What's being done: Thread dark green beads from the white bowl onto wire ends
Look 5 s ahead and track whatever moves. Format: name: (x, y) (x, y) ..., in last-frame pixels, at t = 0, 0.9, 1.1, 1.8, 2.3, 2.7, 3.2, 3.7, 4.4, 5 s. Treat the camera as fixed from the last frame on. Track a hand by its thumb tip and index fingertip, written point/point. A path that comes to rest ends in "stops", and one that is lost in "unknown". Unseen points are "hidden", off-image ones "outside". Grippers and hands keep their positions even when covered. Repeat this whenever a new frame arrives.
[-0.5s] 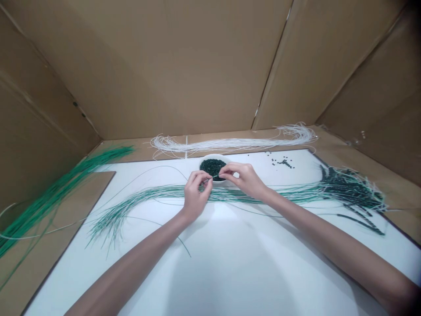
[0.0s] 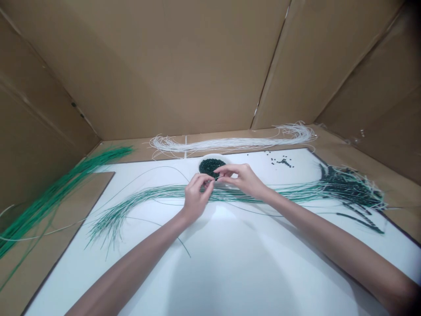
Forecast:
right hand: (219, 178)/(216, 177) (224, 170)/(223, 174) (225, 169)/(224, 172) (221, 174)/(219, 168) (221, 177)/(218, 170) (220, 179)/(218, 173) (220, 179)/(218, 174) (219, 179)/(218, 169) (220, 179)/(218, 171) (220, 179)/(216, 172)

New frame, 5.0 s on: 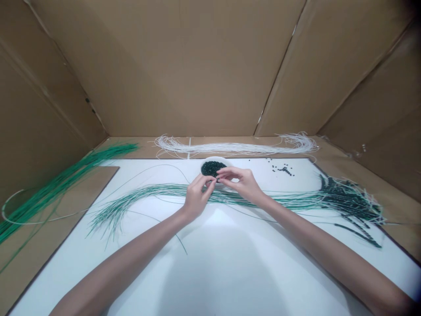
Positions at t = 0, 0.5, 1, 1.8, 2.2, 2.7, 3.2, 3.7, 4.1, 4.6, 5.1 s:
right hand: (221, 180)/(217, 174) (220, 180)/(218, 176) (219, 182)/(219, 183) (221, 182)/(222, 185) (222, 179)/(221, 181) (215, 176)/(214, 177) (219, 173)/(213, 174) stops

